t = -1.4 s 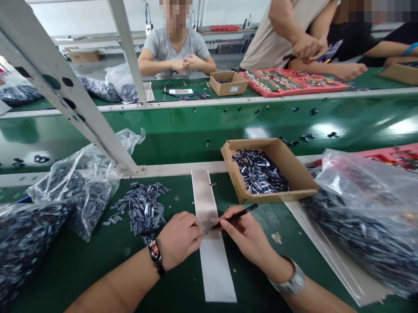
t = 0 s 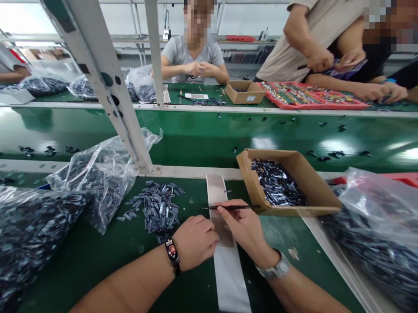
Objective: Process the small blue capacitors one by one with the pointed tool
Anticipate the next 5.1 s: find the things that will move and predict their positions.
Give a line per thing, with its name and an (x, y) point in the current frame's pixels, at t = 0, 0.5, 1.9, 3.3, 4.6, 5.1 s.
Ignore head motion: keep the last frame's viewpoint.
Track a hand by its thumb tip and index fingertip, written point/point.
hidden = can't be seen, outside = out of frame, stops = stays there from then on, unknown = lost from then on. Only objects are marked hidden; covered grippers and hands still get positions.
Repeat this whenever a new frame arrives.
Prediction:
black pointed tool: (230, 207) (231, 204) (265, 244) (265, 236) (258, 233) (258, 233)
left hand: (216, 243)/(214, 243) (216, 243)/(213, 243) (213, 239)/(216, 243) (212, 238)/(217, 241) (209, 236)/(213, 240) (210, 235)/(213, 239)
right hand: (216, 205)/(218, 207) (215, 202)/(219, 205) (242, 240)/(243, 242) (242, 234)/(242, 235) (237, 228)/(241, 234) (236, 229)/(241, 235)

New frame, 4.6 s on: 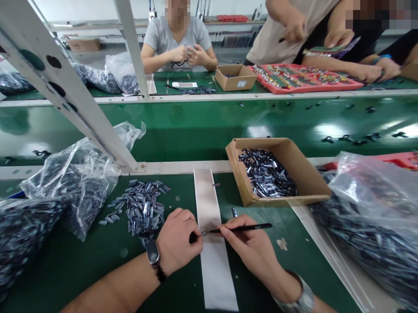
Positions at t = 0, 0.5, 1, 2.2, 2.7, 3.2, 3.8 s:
black pointed tool: (242, 229) (243, 228) (243, 229) (245, 233) (244, 233) (298, 228) (283, 224)
left hand: (195, 234)/(198, 237) (195, 232)/(198, 237) (195, 233)/(198, 238) (199, 232)/(201, 239) (199, 232)/(202, 238) (186, 215)/(192, 214) (195, 227)/(203, 225)
right hand: (220, 225)/(225, 230) (220, 226)/(225, 231) (220, 225)/(226, 231) (224, 230)/(228, 233) (224, 229)/(227, 234) (270, 216)/(278, 223) (257, 216)/(258, 217)

